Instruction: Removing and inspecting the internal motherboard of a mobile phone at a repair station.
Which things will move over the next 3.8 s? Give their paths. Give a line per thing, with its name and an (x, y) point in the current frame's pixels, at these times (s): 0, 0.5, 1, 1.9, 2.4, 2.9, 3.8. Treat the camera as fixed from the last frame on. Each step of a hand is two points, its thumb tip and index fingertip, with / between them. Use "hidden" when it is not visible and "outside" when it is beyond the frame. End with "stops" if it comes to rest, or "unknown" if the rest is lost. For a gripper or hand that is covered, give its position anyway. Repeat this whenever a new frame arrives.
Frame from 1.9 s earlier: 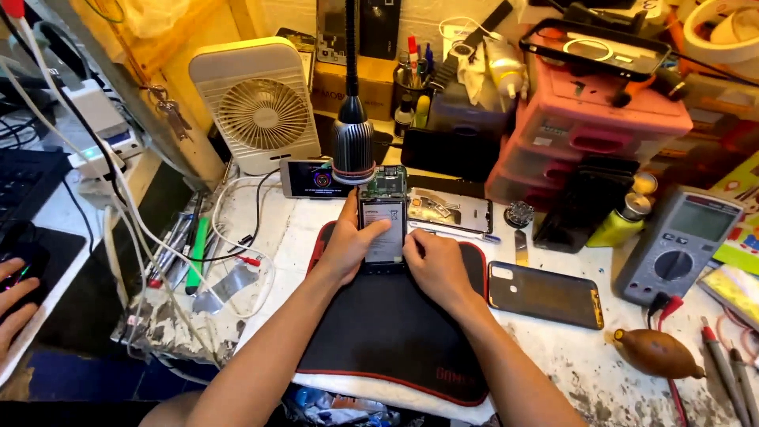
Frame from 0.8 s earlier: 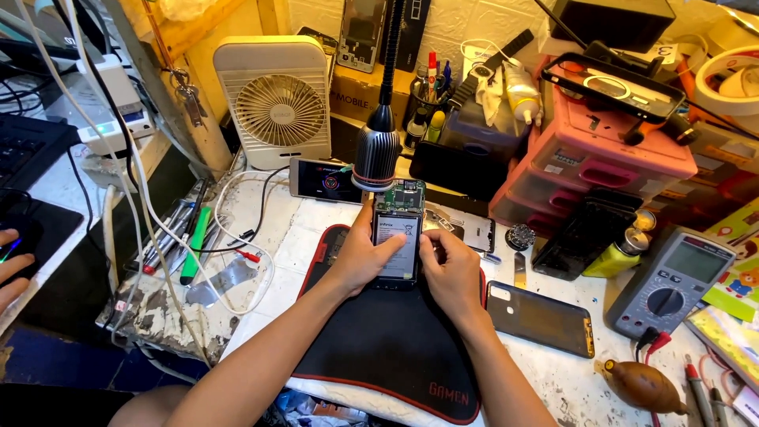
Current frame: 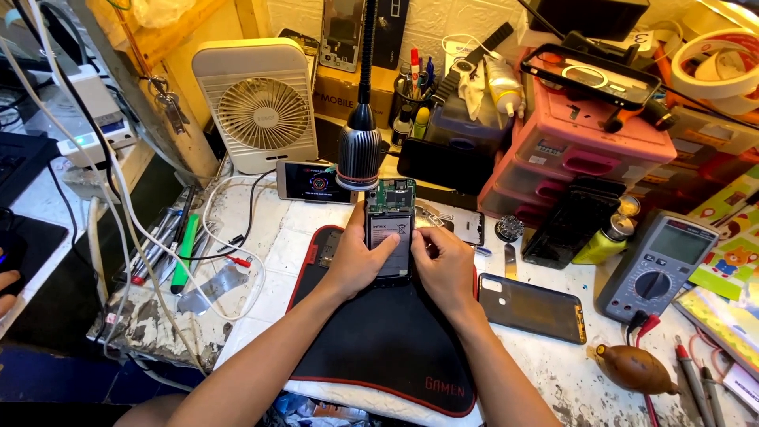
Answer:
opened smartphone with exposed battery and green motherboard: (390, 230) (392, 237) (395, 240) (409, 250) (497, 244) (501, 237) (496, 238)
left hand: (396, 236)/(381, 197) (398, 238)/(388, 203) (400, 243)/(396, 208) (408, 256)/(409, 213) (409, 267)/(431, 228) (413, 267)/(435, 239) (411, 269)/(435, 247)
right hand: (417, 232)/(411, 237) (421, 228)/(416, 248) (425, 226)/(417, 233) (437, 225)/(429, 231) (539, 214)/(528, 223) stops

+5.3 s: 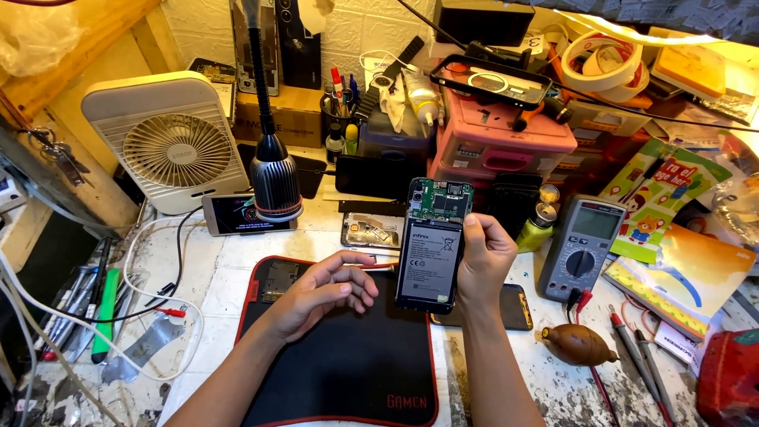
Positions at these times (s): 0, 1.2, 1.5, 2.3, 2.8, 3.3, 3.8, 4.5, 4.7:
opened smartphone with exposed battery and green motherboard: (432, 246) (340, 256) (346, 256) (329, 271) (327, 276) stops
left hand: (349, 287)/(373, 262) (342, 255)/(339, 225) (347, 261)/(347, 228) (344, 256)/(341, 246) (340, 252)/(337, 253) (338, 248)/(335, 246) (338, 249)/(337, 254) stops
right hand: (467, 214)/(457, 224) (369, 241)/(370, 231) (371, 240)/(370, 235) (348, 251)/(347, 247) (349, 252)/(349, 249) (355, 250)/(354, 244) (349, 252)/(347, 246) stops

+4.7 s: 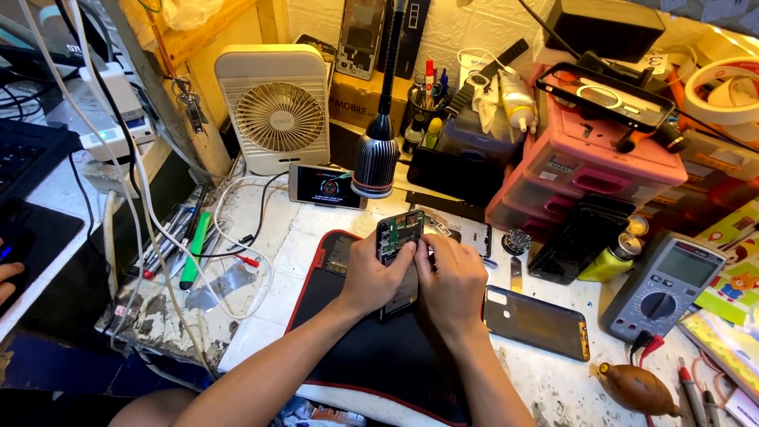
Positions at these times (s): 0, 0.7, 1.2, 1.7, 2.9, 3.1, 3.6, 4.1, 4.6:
left hand: (414, 239)/(411, 242) (410, 235)/(409, 232) (410, 247)/(409, 227) (410, 247)/(410, 225) (417, 253)/(416, 236) (416, 251)/(416, 237) (419, 246)/(420, 237) (422, 252)/(419, 233) (423, 252)/(418, 225)
right hand: (423, 243)/(422, 242) (430, 238)/(425, 233) (432, 240)/(433, 221) (421, 247)/(420, 240) (471, 281)/(453, 295) (477, 280)/(454, 294) (470, 286)/(455, 295) (458, 291)/(448, 298) (456, 295)/(441, 303)

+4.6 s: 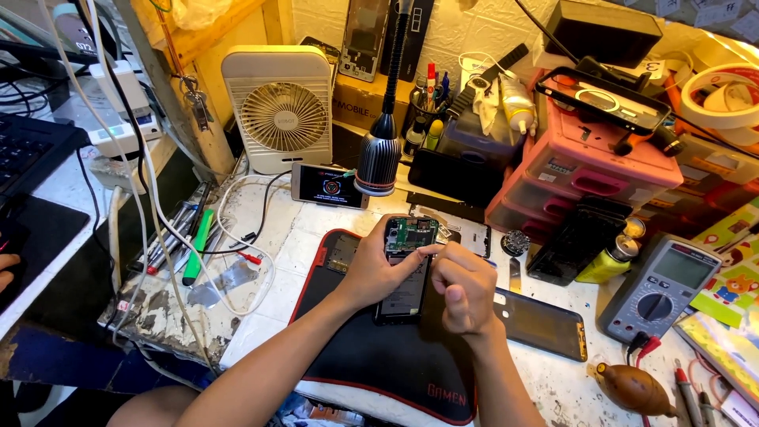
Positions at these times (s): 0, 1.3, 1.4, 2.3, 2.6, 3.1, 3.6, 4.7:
left hand: (422, 250)/(418, 223) (401, 245)/(418, 228) stops
right hand: (454, 290)/(440, 299) (508, 237)/(460, 275) (503, 242)/(452, 278) (504, 244)/(451, 274) (502, 244)/(447, 275) (502, 245)/(448, 276) (514, 244)/(451, 274) (524, 229)/(485, 262)

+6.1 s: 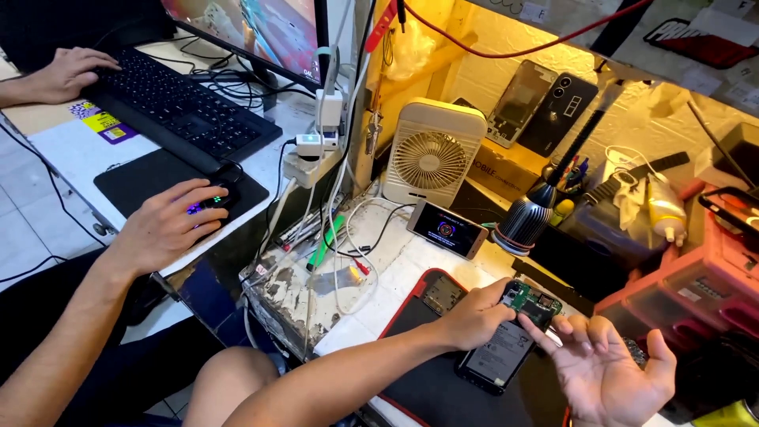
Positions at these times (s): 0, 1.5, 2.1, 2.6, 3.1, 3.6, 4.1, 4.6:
left hand: (512, 309)/(517, 310) (511, 308)/(516, 310) (518, 317)/(519, 311) (517, 330)/(546, 281) (526, 318)/(547, 284) (532, 324)/(544, 314) (530, 321)/(546, 308) (531, 321)/(541, 316)
right hand: (654, 331)/(610, 356) (642, 330)/(610, 350) (559, 345)/(530, 363) (620, 364)/(550, 368) (562, 339)/(538, 351) (637, 341)/(562, 368) (570, 336)/(540, 364) (572, 333)/(540, 360)

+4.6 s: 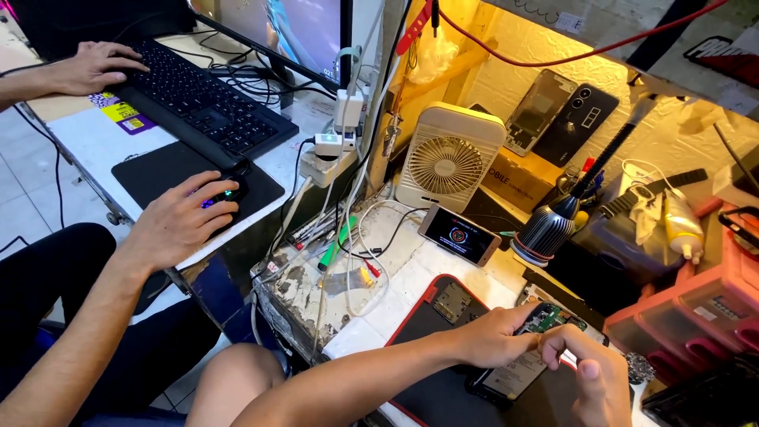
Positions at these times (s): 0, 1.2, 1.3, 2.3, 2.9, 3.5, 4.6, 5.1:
right hand: (591, 351)/(553, 375) (599, 352)/(557, 375) (599, 352)/(555, 374) (592, 352)/(555, 374) (597, 352)/(553, 370) (674, 357)/(575, 363) (684, 363)/(591, 353) (683, 366)/(590, 354)

